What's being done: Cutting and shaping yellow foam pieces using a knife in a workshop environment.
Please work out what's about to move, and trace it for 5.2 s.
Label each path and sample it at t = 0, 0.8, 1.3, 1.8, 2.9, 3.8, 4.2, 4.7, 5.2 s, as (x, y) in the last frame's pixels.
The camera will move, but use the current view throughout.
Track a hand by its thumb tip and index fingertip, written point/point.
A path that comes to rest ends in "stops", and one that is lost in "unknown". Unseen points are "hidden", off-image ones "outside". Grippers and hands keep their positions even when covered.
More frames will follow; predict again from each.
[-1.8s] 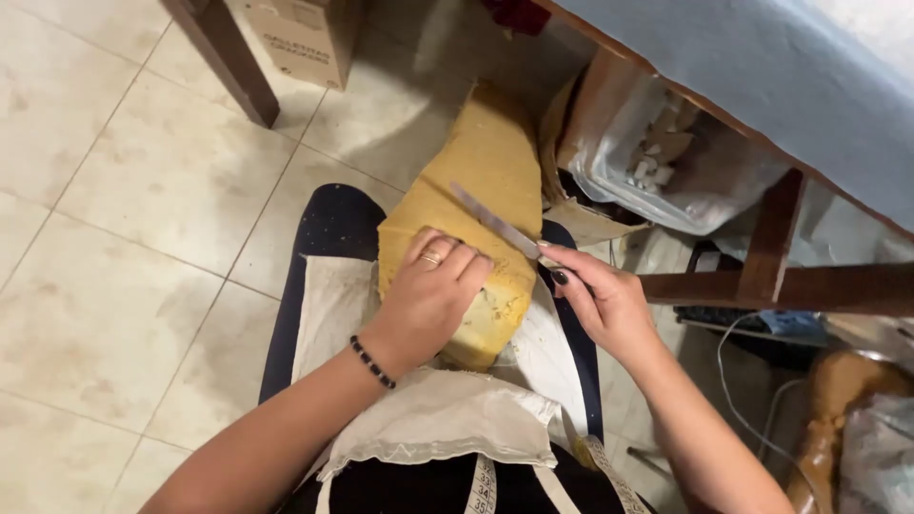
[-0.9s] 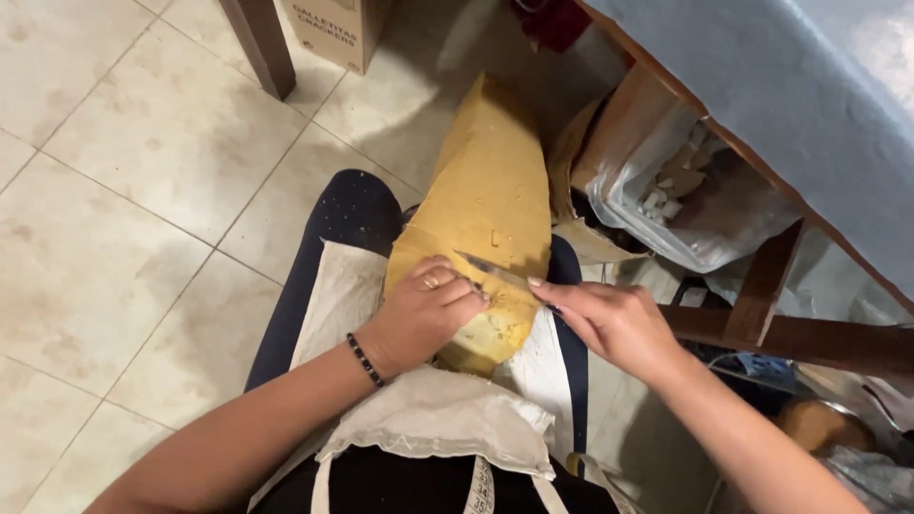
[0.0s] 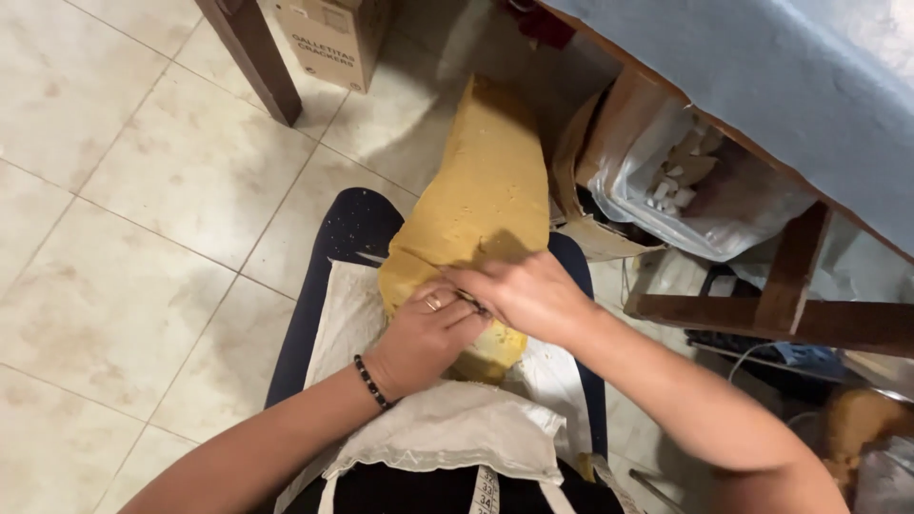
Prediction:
kitchen knife: (428, 278) (487, 298) (559, 363) (584, 350) (557, 374) (524, 377) (481, 344) (518, 391) (545, 359)
long yellow foam block: (480, 203) (501, 211) (498, 215) (487, 210) (480, 222) (489, 228) (486, 231) (491, 234) (480, 221)
yellow foam slice: (446, 311) (455, 318) (464, 309) (454, 330) (429, 353) (425, 368) (425, 375) (413, 386) (421, 356)
left hand: (491, 316)/(486, 320) (472, 328)/(467, 332) (446, 286)/(491, 290) (470, 321)/(476, 321) (449, 375)/(443, 380) (424, 395)/(428, 401) (417, 403)/(434, 414) (415, 429)/(399, 437) (437, 357)/(449, 334)
right hand: (465, 283)/(447, 277) (550, 325)/(516, 311) (598, 400)/(581, 377) (631, 397)/(622, 374) (617, 404)/(596, 395) (585, 420)/(562, 400) (533, 371)/(511, 361) (595, 439)/(553, 416) (590, 410)/(573, 387)

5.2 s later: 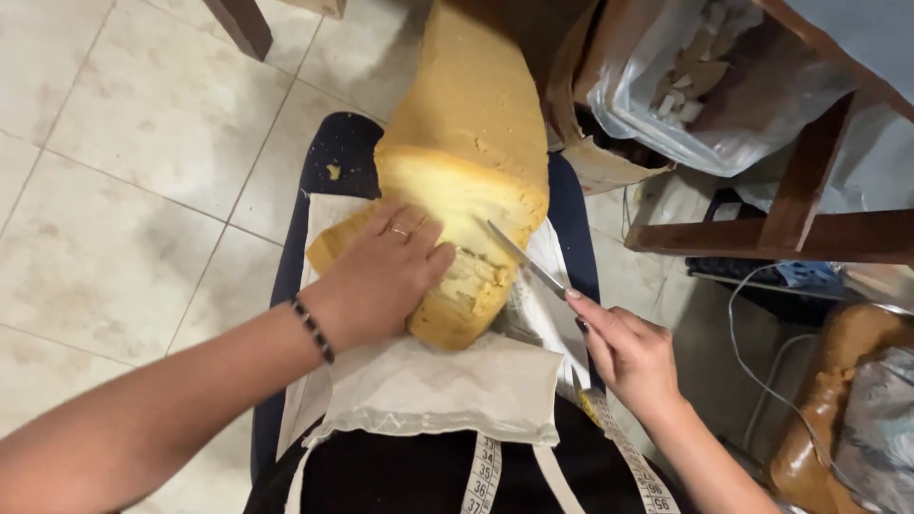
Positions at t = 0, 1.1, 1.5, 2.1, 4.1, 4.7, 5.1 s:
kitchen knife: (543, 276) (484, 280) (439, 271) (405, 258) (548, 283) (562, 251) (554, 259)
long yellow foam block: (468, 128) (467, 147) (463, 140) (453, 147) (469, 159) stops
yellow foam slice: (414, 278) (403, 311) (386, 314) (384, 361) (733, 491) outside hidden
left hand: (430, 278)/(442, 255) (419, 331)/(409, 334) (392, 332)/(388, 337) (378, 366)/(394, 367) (385, 419)/(651, 308) outside unknown
right hand: (590, 323)/(573, 301) (542, 313)/(514, 296) (480, 316)/(466, 283) (478, 297)/(440, 269) (574, 322)/(567, 281) (573, 297)/(577, 265) (575, 311)/(579, 282)

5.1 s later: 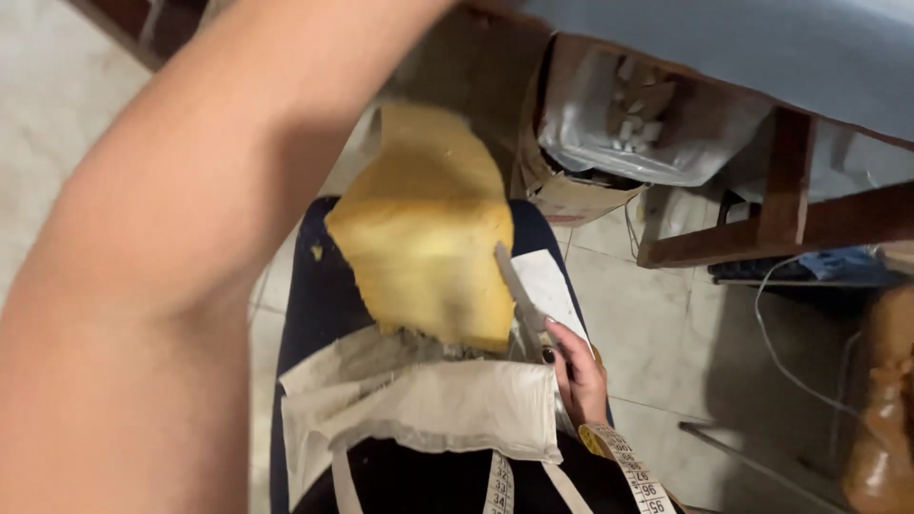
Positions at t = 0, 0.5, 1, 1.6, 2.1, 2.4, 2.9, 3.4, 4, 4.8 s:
kitchen knife: (524, 304) (569, 205) (523, 170) (501, 201) (467, 208) (434, 240) (394, 234) (365, 239) (425, 262) (478, 289)
long yellow foam block: (428, 228) (438, 228) (436, 223) (448, 242) (427, 225) (428, 223) (429, 213) (424, 204) (432, 196) (439, 192)
right hand: (553, 352)/(551, 323) (575, 259)/(571, 246) (533, 228)/(520, 218) (512, 250)/(505, 240) (511, 244)/(498, 214) (485, 265)/(463, 250) (462, 249)/(420, 240) (432, 246)/(397, 244) (478, 269)/(442, 268) (545, 312)/(510, 302)

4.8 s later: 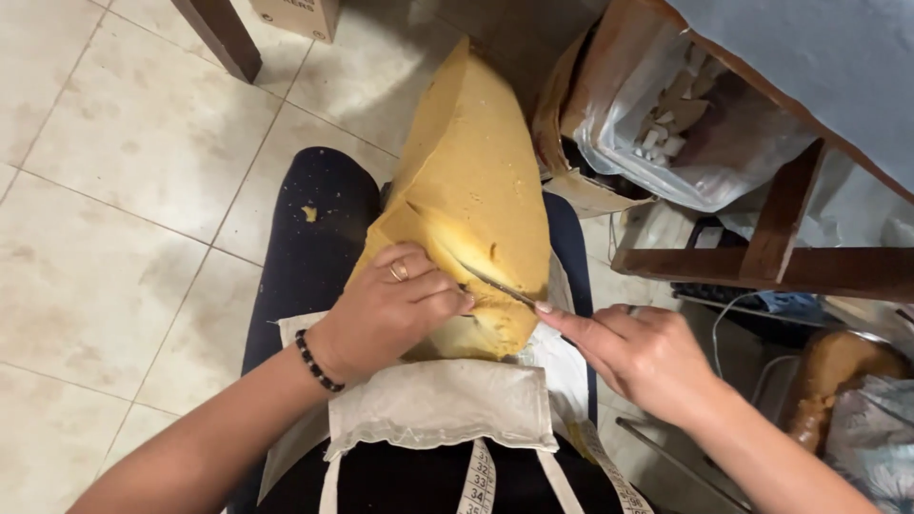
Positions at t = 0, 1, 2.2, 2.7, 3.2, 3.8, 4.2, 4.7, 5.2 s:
kitchen knife: (514, 294) (578, 301) (483, 289) (477, 295) (508, 342) (536, 334) (418, 273) (514, 348) (449, 306)
long yellow foam block: (466, 171) (462, 166) (466, 170) (461, 174) (474, 190) (460, 191) (434, 180) (446, 199) (427, 208)
yellow foam slice: (436, 293) (428, 278) (424, 291) (408, 292) (409, 302) (402, 315) (398, 316) (393, 321) (382, 345)
left hand: (469, 307)/(463, 305) (505, 296)/(482, 307) (483, 346)/(477, 339) (452, 343)/(445, 345) (418, 340)/(443, 340) (430, 318)/(423, 350) (451, 337)/(439, 340) (417, 344)/(407, 347) (404, 369)/(400, 390)
right hand: (583, 331)/(548, 314) (640, 357)/(628, 323) (537, 328)/(513, 313) (529, 338)/(513, 317) (542, 393)/(538, 373) (577, 385)/(567, 367) (468, 304)/(446, 292) (566, 392)/(543, 376) (502, 335)/(475, 325)

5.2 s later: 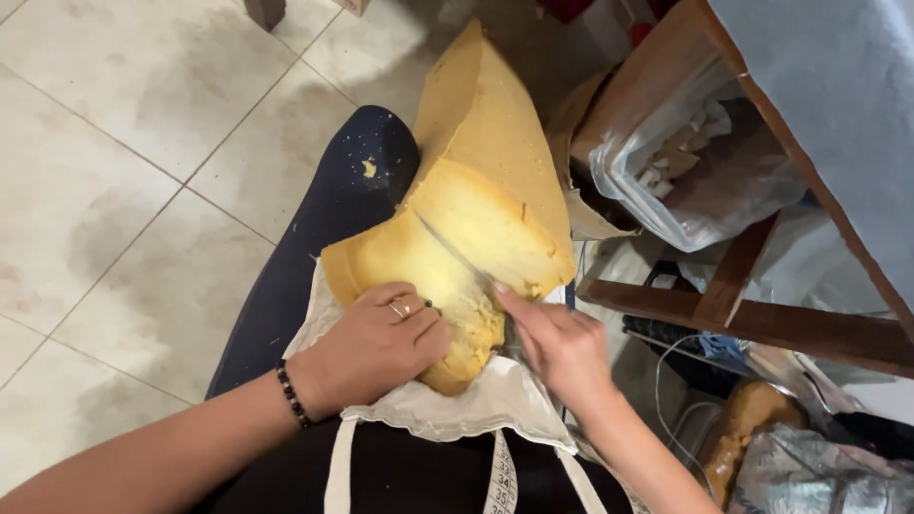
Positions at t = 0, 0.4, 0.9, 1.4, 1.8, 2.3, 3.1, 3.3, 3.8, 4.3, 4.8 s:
kitchen knife: (474, 273) (425, 237) (545, 355) (416, 228) (502, 363) (432, 253) (512, 367) (466, 293) (464, 311) (528, 349) (413, 234)
long yellow foam block: (488, 168) (486, 165) (487, 178) (489, 164) (494, 183) (492, 173) (497, 186) (497, 185) (495, 186) (498, 184) (493, 172)
yellow foam slice: (414, 293) (406, 299) (393, 307) (382, 315) (384, 325) (374, 329) (368, 345) (371, 347) (368, 347) (363, 338) (350, 325)
left hand: (432, 320)/(424, 340) (420, 329)/(413, 347) (397, 335)/(374, 369) (411, 355)/(396, 367) (378, 366)/(375, 387) (383, 362)/(348, 395) (354, 391)/(324, 413) (372, 404)/(340, 415) (350, 383)/(321, 408) (312, 377)/(330, 379) (324, 371)/(338, 362)
right hand: (518, 310)/(500, 293) (509, 287)/(450, 251) (584, 409)/(575, 385) (453, 272)/(437, 248) (548, 436)/(531, 396) (497, 309)/(458, 270) (545, 406)/(539, 387) (499, 338)/(486, 315) (496, 355)/(490, 332) (578, 403)/(563, 378) (477, 285)/(441, 250)

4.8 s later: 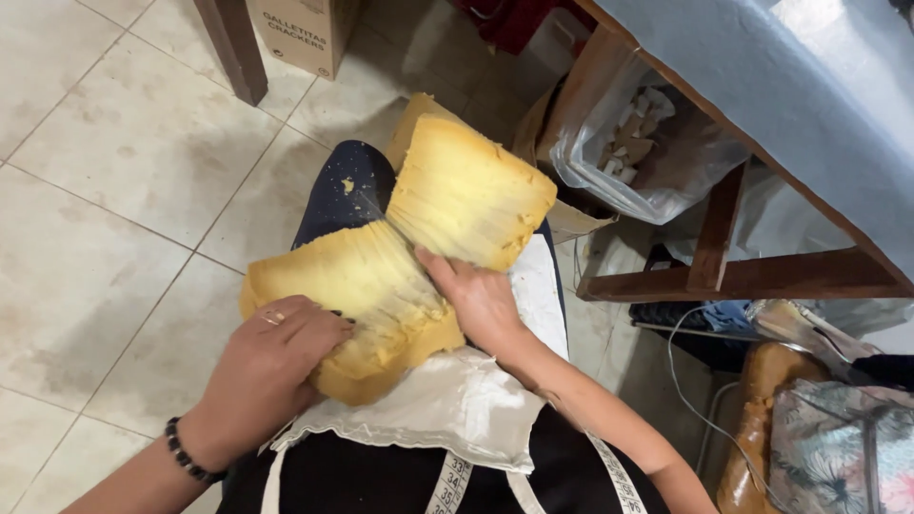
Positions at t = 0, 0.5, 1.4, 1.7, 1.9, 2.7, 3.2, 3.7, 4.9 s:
kitchen knife: (400, 237) (478, 345) (464, 337) (395, 257) (423, 301) (559, 245) (554, 240) (576, 80) (572, 95)
long yellow foam block: (466, 180) (469, 197) (468, 209) (471, 200) (464, 204) (464, 204) (459, 216) (504, 99) (499, 115)
yellow foam slice: (351, 307) (337, 328) (342, 355) (345, 368) (343, 390) outside hidden hidden hidden
left hand: (334, 351)/(345, 338) (274, 371)/(302, 351) (288, 402)/(296, 379) (285, 418)/(292, 403) (258, 450)/(257, 416) outside unknown
right hand: (465, 276)/(426, 245) (529, 390)/(512, 357) (503, 385)/(483, 346) (449, 320)/(434, 277) (453, 345)/(433, 320) (565, 289)/(572, 261) (516, 277)/(563, 238) (557, 109)/(592, 81) (542, 124)/(579, 86)

